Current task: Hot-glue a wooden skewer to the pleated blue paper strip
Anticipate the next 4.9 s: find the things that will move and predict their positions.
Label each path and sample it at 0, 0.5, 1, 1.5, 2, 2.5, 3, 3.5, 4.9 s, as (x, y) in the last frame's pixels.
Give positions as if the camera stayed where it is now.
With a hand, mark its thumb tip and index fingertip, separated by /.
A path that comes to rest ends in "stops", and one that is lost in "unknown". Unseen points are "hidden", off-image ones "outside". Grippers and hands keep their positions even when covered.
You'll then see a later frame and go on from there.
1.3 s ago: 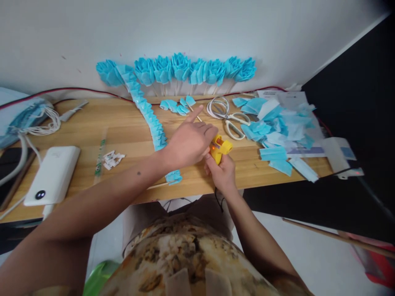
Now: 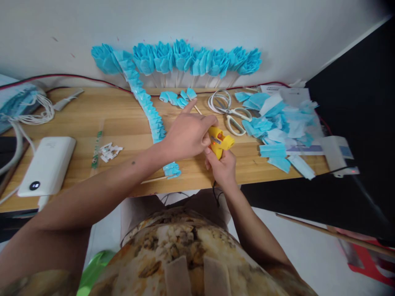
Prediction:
left hand: (204, 134)/(214, 130) (207, 131)/(217, 131) (210, 133)/(218, 126) (206, 130)/(213, 133) (210, 137)/(215, 126) (208, 134)/(211, 131) (211, 135)/(216, 127) (208, 133)/(216, 129) (213, 133)/(215, 135)

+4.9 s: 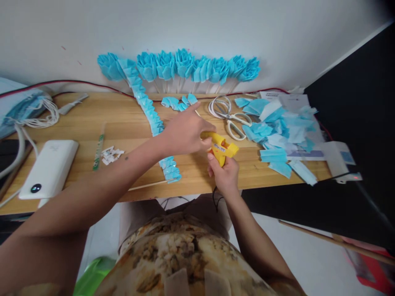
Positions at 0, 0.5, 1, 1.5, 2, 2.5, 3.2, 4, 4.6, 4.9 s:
left hand: (213, 138)/(216, 140) (202, 128)/(220, 129) (191, 112)/(198, 123) (212, 138)/(217, 136) (209, 137)/(214, 143) (209, 136)/(220, 131) (207, 139)/(213, 142) (211, 139)/(217, 137) (208, 138)/(213, 143) (202, 129)/(220, 133)

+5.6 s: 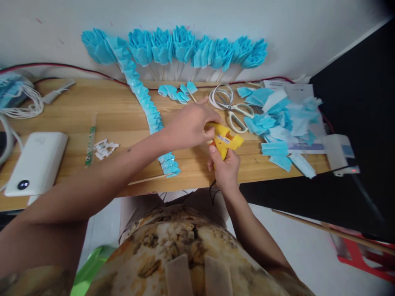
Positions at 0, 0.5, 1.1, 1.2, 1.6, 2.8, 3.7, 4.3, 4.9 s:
left hand: (209, 127)/(219, 129) (206, 118)/(224, 120) (208, 129)/(213, 130) (208, 127)/(211, 132) (207, 125)/(215, 131) (207, 127)/(216, 131) (208, 125)/(216, 129) (212, 128)/(216, 126) (204, 125)/(214, 130)

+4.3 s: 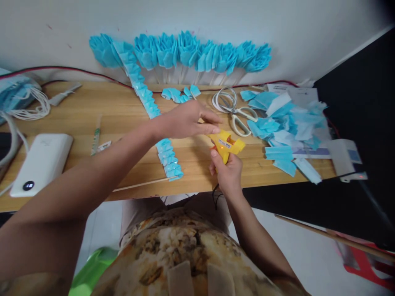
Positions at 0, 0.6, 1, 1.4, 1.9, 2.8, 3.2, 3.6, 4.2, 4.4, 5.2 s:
left hand: (216, 131)/(220, 129) (208, 128)/(218, 133) (211, 127)/(221, 130) (211, 130)/(221, 133) (207, 129)/(212, 138) (211, 133)/(221, 133) (210, 132)/(218, 135) (210, 122)/(220, 125) (208, 127)/(211, 134) (207, 125)/(208, 132) (214, 126)/(212, 130)

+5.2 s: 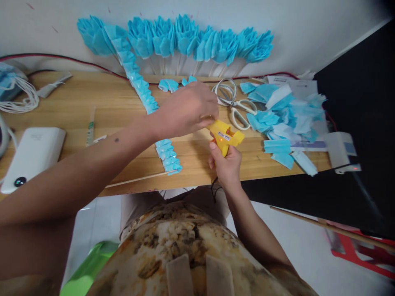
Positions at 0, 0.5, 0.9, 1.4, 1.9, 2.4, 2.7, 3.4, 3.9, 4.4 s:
left hand: (214, 118)/(212, 123) (209, 123)/(211, 127) (206, 123)/(207, 126) (215, 127)/(213, 117) (214, 118)/(209, 124) (149, 67)/(151, 73) (90, 121)/(97, 116) (86, 139)/(94, 140) (91, 133)/(96, 140) (197, 125)/(218, 110)
right hand: (209, 141)/(211, 147) (211, 140)/(214, 148) (216, 139)/(214, 142) (214, 140)/(213, 145) (213, 140)/(213, 145) (215, 140)/(215, 139) (214, 140)/(214, 140) (211, 140)/(212, 138) (210, 141)/(211, 137) (217, 143)/(211, 142)

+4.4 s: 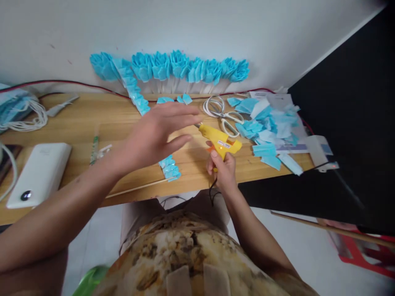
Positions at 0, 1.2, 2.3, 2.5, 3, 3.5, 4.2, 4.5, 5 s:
left hand: (192, 134)/(208, 122) (214, 129)/(225, 135) (217, 136)/(216, 136) (214, 135)/(215, 136) (210, 132)/(216, 138) (215, 136)/(215, 136) (206, 134)/(214, 137) (213, 140)/(213, 134) (204, 138)/(214, 135)
right hand: (210, 149)/(206, 150) (217, 147)/(209, 148) (213, 149)/(212, 159) (213, 149)/(210, 156) stops

